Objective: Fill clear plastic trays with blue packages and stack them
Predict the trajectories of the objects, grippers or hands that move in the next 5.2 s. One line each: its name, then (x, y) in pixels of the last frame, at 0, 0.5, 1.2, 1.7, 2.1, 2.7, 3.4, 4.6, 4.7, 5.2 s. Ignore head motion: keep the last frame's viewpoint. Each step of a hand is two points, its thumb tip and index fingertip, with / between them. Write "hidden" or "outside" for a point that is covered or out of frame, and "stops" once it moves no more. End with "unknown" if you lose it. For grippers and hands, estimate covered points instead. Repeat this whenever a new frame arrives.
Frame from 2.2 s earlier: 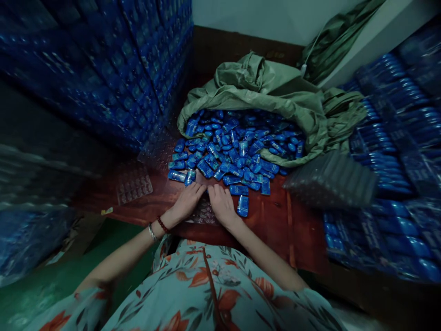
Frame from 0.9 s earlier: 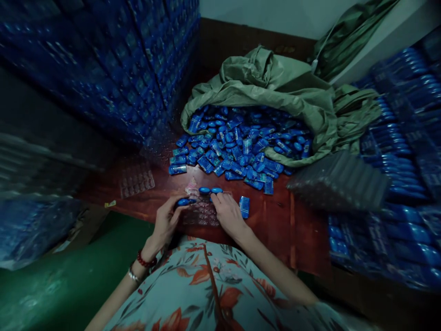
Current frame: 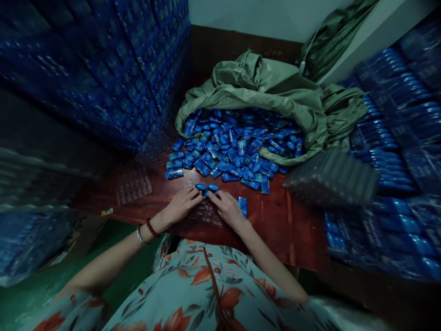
small blue package: (174, 173) (173, 172) (183, 200) (197, 196) (195, 194) (191, 199) stops
small blue package: (243, 207) (241, 207) (211, 202) (209, 196) (207, 195) (205, 199) stops
small blue package: hidden hidden hidden hidden hidden (199, 161) (178, 210) (189, 205) stops
small blue package: hidden hidden hidden hidden hidden (202, 154) (214, 202) (203, 207) stops
small blue package: hidden hidden hidden hidden hidden hidden hidden (169, 163) (171, 162) (170, 179)
left hand: (198, 199)/(205, 197) (178, 179)/(174, 167) (175, 204)/(179, 198) (196, 203)/(202, 200) (196, 199)/(205, 193) (200, 170)/(207, 170) (175, 210)/(180, 204) (185, 194)/(191, 184) (184, 171)/(183, 160) (167, 182)/(167, 175)
right hand: (215, 198)/(205, 192) (235, 213)/(236, 198) (216, 207)/(212, 198) (215, 202)/(205, 195) (212, 200)/(204, 196) (210, 161)/(201, 152) (223, 203)/(223, 198) (213, 199)/(209, 194) (215, 179)/(209, 176) (205, 163)/(198, 154)

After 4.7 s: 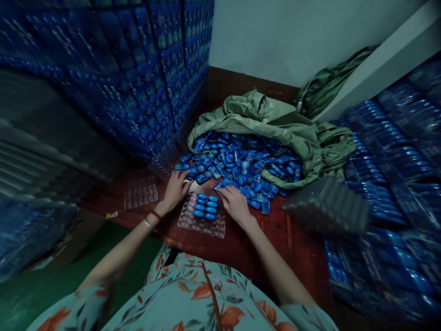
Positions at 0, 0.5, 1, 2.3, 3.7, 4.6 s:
small blue package: (181, 174) (179, 189) (195, 220) (197, 214) stops
small blue package: hidden (208, 169) (209, 224) (208, 217) stops
small blue package: hidden hidden hidden (215, 177) (187, 221) (193, 217)
small blue package: hidden hidden hidden (244, 207) (210, 225) (206, 221)
left hand: (191, 183)/(191, 173) (174, 192)/(176, 185) (185, 227)/(197, 221) (211, 182)/(219, 179) (180, 219)/(181, 215) (186, 226)/(198, 218)
right hand: (220, 194)/(214, 190) (211, 179)/(206, 169) (217, 232)/(212, 227) (241, 210)/(241, 202) (217, 230)/(214, 222) (219, 227)/(208, 217)

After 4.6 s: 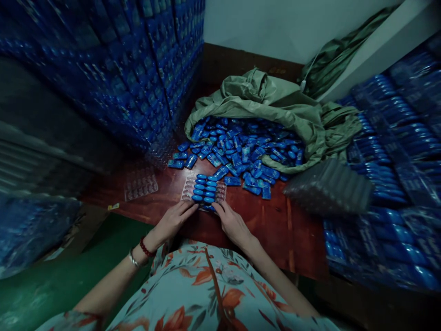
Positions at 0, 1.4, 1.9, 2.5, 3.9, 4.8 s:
small blue package: hidden (229, 166) (225, 170) (184, 167) (190, 174) (190, 175)
small blue package: hidden (233, 172) (247, 181) (224, 181) (221, 177) (222, 178)
left hand: (189, 213)/(200, 206) (221, 172)/(227, 166) (218, 174)/(230, 167) (186, 171)/(188, 164) (186, 179)/(196, 176) (178, 171)/(178, 165)
right hand: (221, 213)/(210, 204) (236, 184)/(227, 174) (246, 182)/(245, 175) (228, 184)/(222, 181) (226, 180)/(216, 173) (194, 165)/(191, 157)

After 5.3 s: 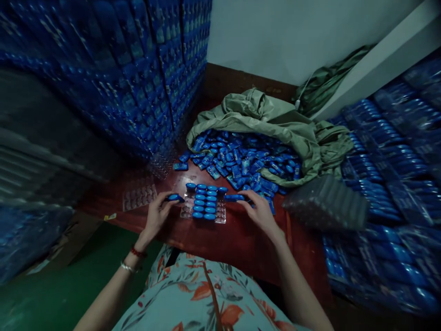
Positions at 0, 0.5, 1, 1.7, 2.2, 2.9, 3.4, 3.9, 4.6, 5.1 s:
small blue package: (174, 198) (191, 192) (189, 193) (189, 191) (189, 191) (189, 191) (189, 191) hidden hidden hidden
small blue package: (234, 198) (222, 196) (220, 197) (221, 196) (221, 196) (221, 196) (221, 196) (221, 196) hidden hidden
small blue package: (181, 166) (181, 166) (181, 166) (176, 175) (183, 199) (188, 196) (188, 195) (191, 194) hidden hidden
small blue package: hidden hidden hidden (236, 178) (223, 204) (219, 202) (220, 201) (234, 195) stops
small blue package: hidden hidden hidden hidden hidden hidden hidden hidden (223, 167) (186, 172)
small blue package: hidden hidden hidden hidden hidden hidden hidden hidden (258, 197) (234, 201)
left hand: (176, 198)/(176, 194) (186, 194)/(192, 190) (185, 195)/(192, 192) (177, 178)/(178, 174) (179, 202)/(182, 198) (185, 201)/(195, 198) (186, 200)/(193, 197) (187, 198)/(197, 192) (218, 171)/(225, 173) (187, 177)/(188, 171)
right hand: (239, 199)/(236, 195) (225, 200)/(219, 198) (220, 189)/(218, 186) (231, 179)/(231, 173) (230, 208)/(225, 203) (223, 206)/(217, 206) (225, 203)/(217, 201) (233, 198)/(226, 189) (255, 199)/(256, 193) (238, 211)/(230, 207)

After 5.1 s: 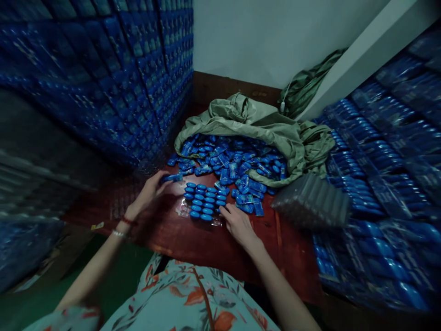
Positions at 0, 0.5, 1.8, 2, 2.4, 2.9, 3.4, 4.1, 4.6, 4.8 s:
small blue package: (172, 177) (186, 202) (185, 201) (185, 201) (185, 201) (185, 201) hidden hidden hidden hidden
small blue package: hidden hidden (171, 188) (172, 189) (162, 197) (183, 207) (182, 202) stops
small blue package: hidden hidden (230, 217) (219, 216) (216, 214) (216, 214) (213, 212) stops
left hand: (172, 183)/(174, 176) (182, 208)/(189, 203) (172, 191)/(172, 187) (169, 192)/(174, 188) (165, 196)/(163, 192) (176, 211)/(185, 207) (173, 206)/(175, 211) (176, 212)/(180, 215) (181, 188)/(185, 188) (197, 175)/(198, 170)
right hand: (225, 214)/(217, 210) (219, 213)/(213, 209) (235, 218)/(232, 213) (224, 218)/(217, 213) (223, 219)/(216, 214) (219, 218)/(213, 217) (222, 197)/(218, 196) (203, 219)/(198, 201) (227, 191)/(215, 186) (224, 187)/(211, 186)

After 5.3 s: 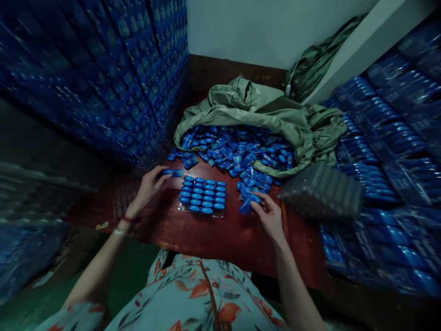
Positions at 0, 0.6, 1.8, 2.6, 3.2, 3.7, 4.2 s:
clear plastic tray: (203, 196) (203, 196) (205, 195) (201, 194) (171, 162) (58, 43) hidden
small blue package: (172, 173) (180, 207) (185, 201) hidden hidden hidden hidden
small blue package: (249, 202) (219, 214) (219, 211) hidden hidden hidden hidden
left hand: (172, 176)/(172, 172) (173, 209)/(181, 204) (180, 209)/(188, 210) (184, 212)/(191, 205) unknown
right hand: (249, 201)/(250, 193) (225, 219)/(219, 213) (222, 216)/(217, 212) (206, 205)/(206, 187) unknown

